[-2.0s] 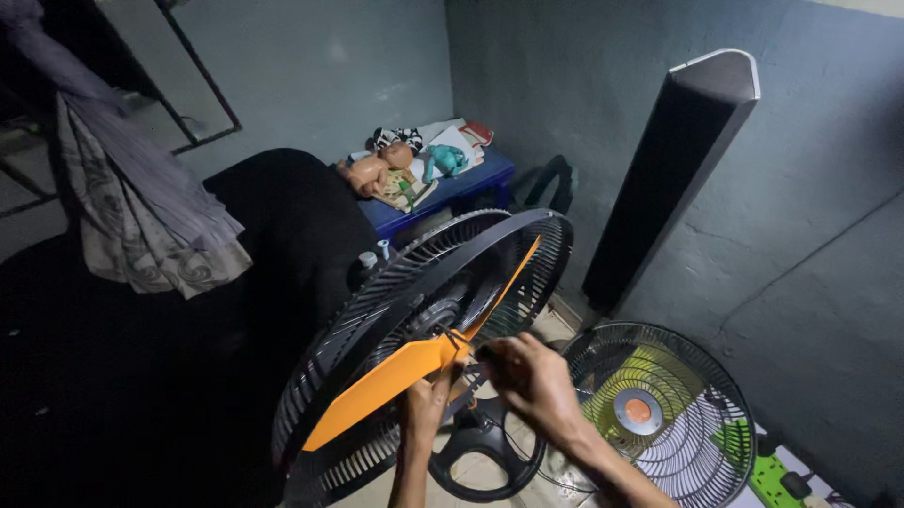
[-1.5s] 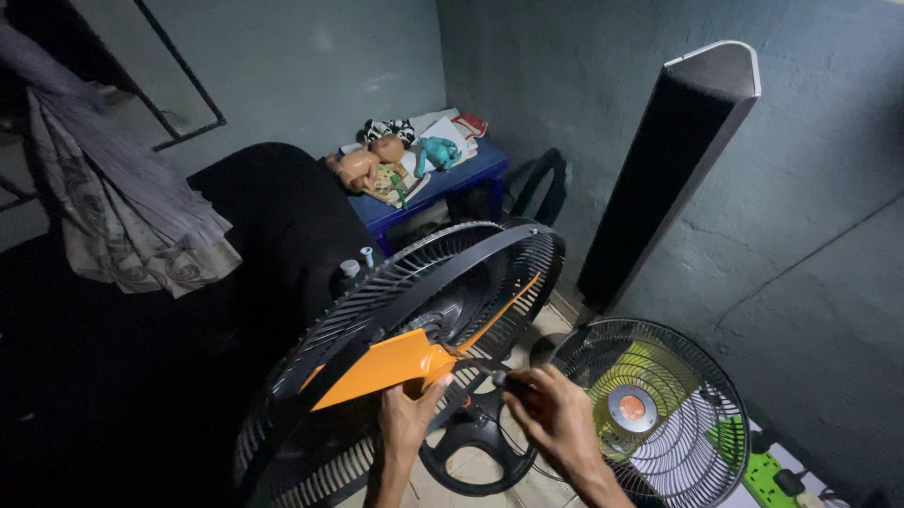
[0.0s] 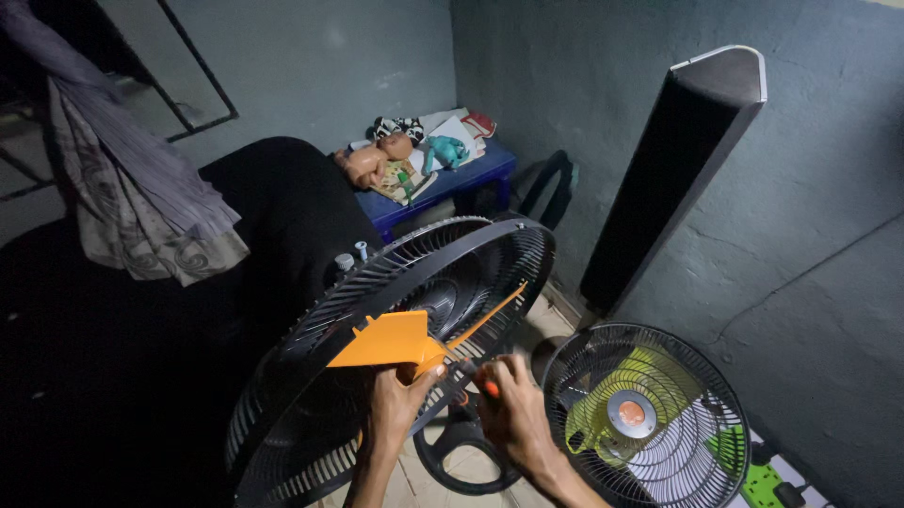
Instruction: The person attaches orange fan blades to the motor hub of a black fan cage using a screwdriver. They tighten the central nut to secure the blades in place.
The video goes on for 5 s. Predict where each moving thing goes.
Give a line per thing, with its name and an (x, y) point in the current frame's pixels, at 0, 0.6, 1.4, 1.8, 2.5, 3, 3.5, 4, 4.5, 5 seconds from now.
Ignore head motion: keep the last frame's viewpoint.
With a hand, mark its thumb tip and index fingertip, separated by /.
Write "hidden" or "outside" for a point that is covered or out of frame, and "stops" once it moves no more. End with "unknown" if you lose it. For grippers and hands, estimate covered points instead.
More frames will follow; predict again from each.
screwdriver with black and orange handle: (473, 371) (471, 363) (479, 363) (515, 387) (421, 383) (424, 377) (420, 375) stops
black standing fan with rear cage: (395, 347) (391, 346) (394, 342) (400, 342) (404, 339) (407, 331) stops
left hand: (442, 368)/(422, 368) (439, 364)/(423, 361) (419, 380)/(386, 364) (374, 390)/(379, 374) (392, 379)/(392, 360) (402, 364)/(399, 359) (406, 361)/(403, 357) stops
right hand: (482, 392)/(482, 368) (480, 379)/(483, 361) (493, 371)/(491, 365) (534, 407)/(536, 386) (442, 419)/(424, 387) (438, 410)/(437, 384) (430, 400)/(432, 380) (430, 391)/(433, 369) (441, 397)/(447, 370) (442, 401)/(435, 370)

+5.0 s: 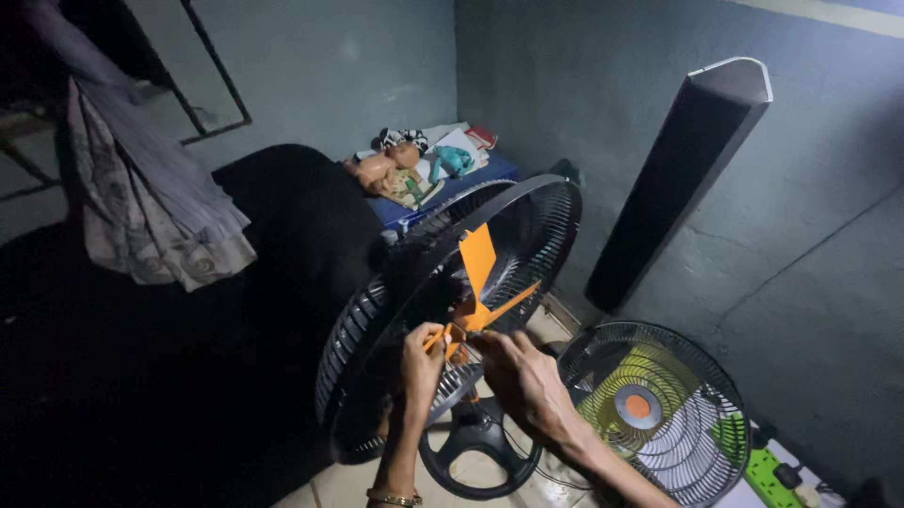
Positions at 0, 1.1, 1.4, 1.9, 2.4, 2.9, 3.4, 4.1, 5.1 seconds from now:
screwdriver with black and orange handle: (476, 339) (481, 345) (506, 335) (508, 331) (498, 324) (489, 319) (491, 321) (515, 385) (536, 417)
black standing fan with rear cage: (446, 308) (440, 310) (439, 309) (441, 307) (438, 304) (435, 307) (438, 309) (440, 314) (428, 299)
left hand: (445, 337)/(440, 331) (442, 338)/(432, 331) (442, 330)/(435, 322) (457, 343)/(441, 316) (457, 334)/(442, 315) (456, 337)/(434, 311) (454, 339)/(437, 305) (462, 345)/(444, 337) (455, 347)/(436, 331)
right hand: (494, 367)/(485, 339) (494, 366)/(483, 334) (520, 364)/(518, 331) (519, 358)/(513, 322) (511, 349)/(502, 321) (505, 331)/(497, 316) (500, 338)/(496, 315) (527, 402)/(530, 383) (544, 436)/(551, 419)

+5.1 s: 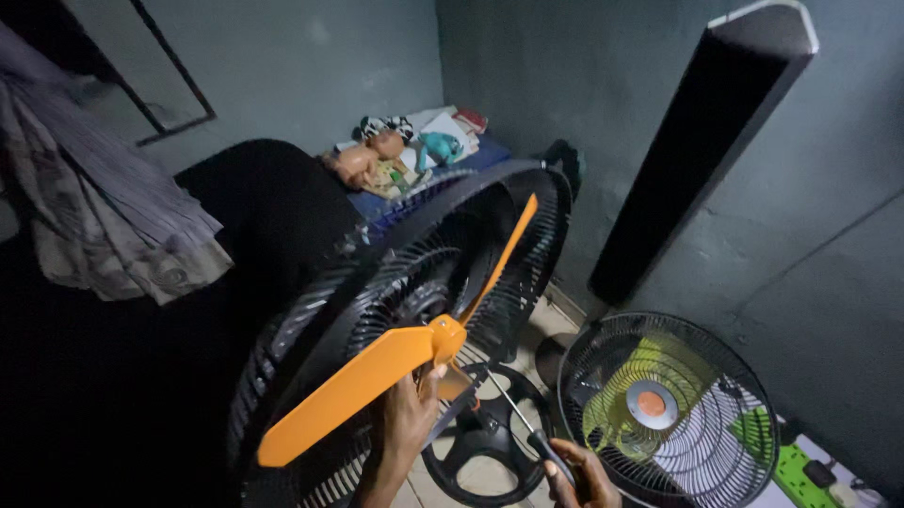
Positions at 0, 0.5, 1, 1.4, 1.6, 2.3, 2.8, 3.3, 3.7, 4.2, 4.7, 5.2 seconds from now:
screwdriver with black and orange handle: (538, 440) (544, 382) (515, 352) (509, 348) (498, 349) (495, 338) (494, 342) (504, 347) (504, 351) (520, 369) (500, 361) (490, 341)
left hand: (438, 371)/(417, 351) (454, 352)/(437, 336) (442, 355)/(427, 341) (437, 357)/(428, 340) (437, 359)/(429, 341) (440, 352)/(427, 337) (435, 350)/(421, 335) (431, 354)/(418, 338) (473, 390)/(437, 373) (435, 346)/(426, 326) (435, 349)/(422, 327) (419, 321)/(424, 307)
right hand: (548, 464)/(556, 443) (560, 408)/(560, 388) (532, 378)/(529, 354) (528, 380)/(520, 352) (514, 379)/(506, 352) (508, 351)/(510, 334) (518, 373)/(507, 339) (517, 375)/(511, 345) (528, 380)/(511, 341) (552, 409)/(532, 356) (522, 398)/(505, 347) (541, 390)/(510, 332)

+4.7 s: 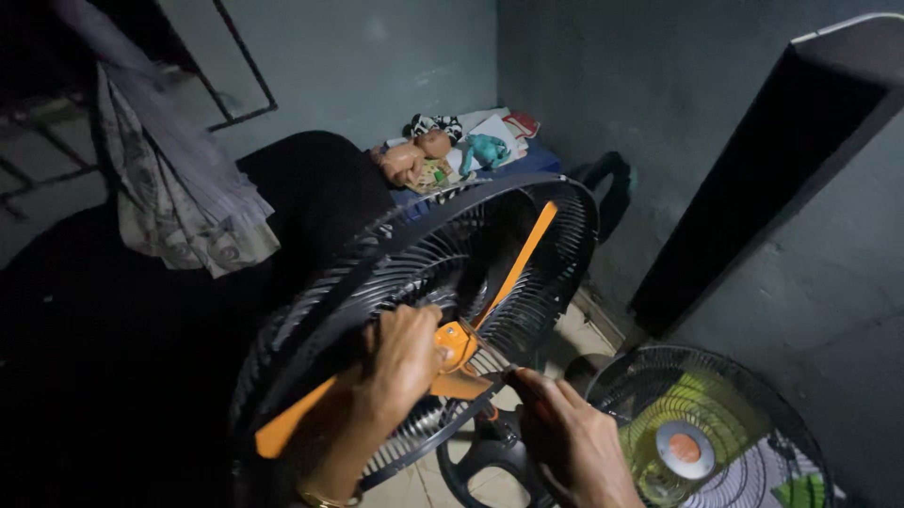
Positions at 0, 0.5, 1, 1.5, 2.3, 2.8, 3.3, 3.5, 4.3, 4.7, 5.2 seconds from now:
screwdriver with black and orange handle: (511, 377) (503, 355) (480, 350) (475, 357) (468, 355) (464, 360) (470, 356) (465, 353) (473, 347) (471, 357) (471, 355)
left hand: (445, 354)/(435, 330) (433, 323)/(440, 309) (442, 325)/(447, 315) (437, 331)/(448, 318) (451, 343)/(448, 320) (452, 349)/(447, 314) (446, 346)/(444, 312) (447, 346)/(445, 299) (446, 350)/(437, 309) (451, 351)/(443, 304) (450, 352)/(441, 288)
right hand: (531, 422)/(519, 363) (553, 416)/(525, 348) (487, 382)/(481, 348) (495, 395)/(483, 372) (509, 402)/(499, 372) (510, 401)/(475, 370) (498, 410)/(475, 378) (483, 399)/(487, 355) (492, 390)/(488, 351) (500, 396)/(480, 364) (507, 389)/(478, 350)

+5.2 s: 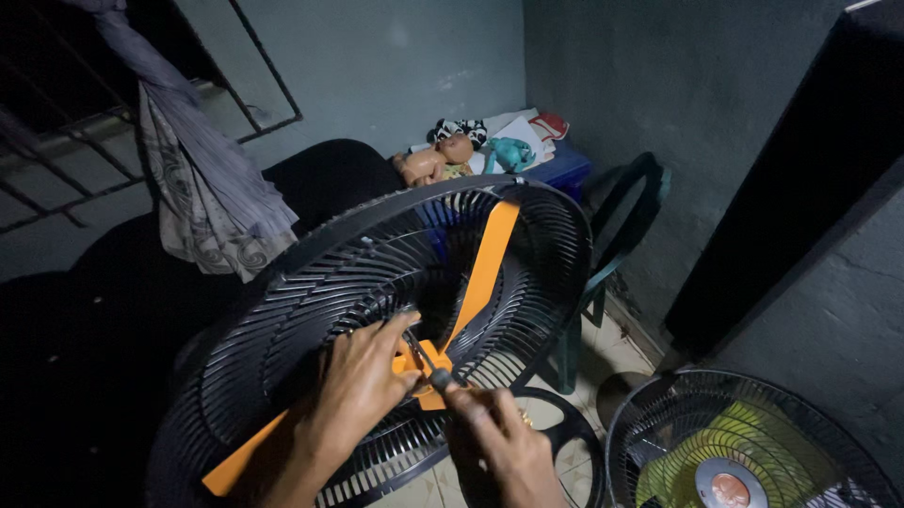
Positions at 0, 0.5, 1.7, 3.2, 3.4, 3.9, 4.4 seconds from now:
screwdriver with black and orange handle: (442, 380) (452, 375) (455, 376) (501, 381) (501, 388) (538, 420) (499, 394)
left hand: (417, 376)/(412, 307) (426, 381)/(410, 315) (423, 375)/(412, 312) (421, 370)/(418, 333) (411, 367)/(407, 337) (397, 395)/(382, 367) (413, 399)/(367, 375)
right hand: (479, 419)/(449, 375) (481, 420)/(455, 387) (467, 417)/(459, 384) (537, 428)/(530, 380) (521, 435)/(522, 394) (568, 453)/(576, 425) (523, 432)/(523, 402)

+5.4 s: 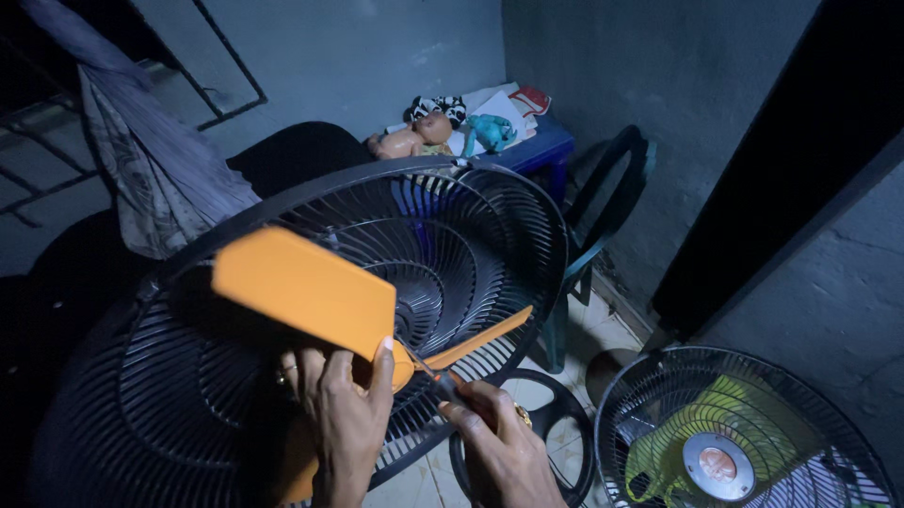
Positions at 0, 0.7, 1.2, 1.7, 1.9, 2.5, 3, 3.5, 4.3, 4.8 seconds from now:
screwdriver with black and orange handle: (445, 384) (446, 388) (443, 381) (451, 378) (451, 376) (450, 366) (444, 364) (447, 366) (473, 379) (484, 468)
right hand: (473, 437)/(444, 408) (471, 436)/(456, 388) (466, 425)/(451, 393) (462, 423)/(462, 392) (468, 424)/(469, 383) (465, 384)/(475, 354) (459, 386)/(466, 358) (469, 388)/(477, 361) (493, 407)/(499, 380) outside/(509, 486)

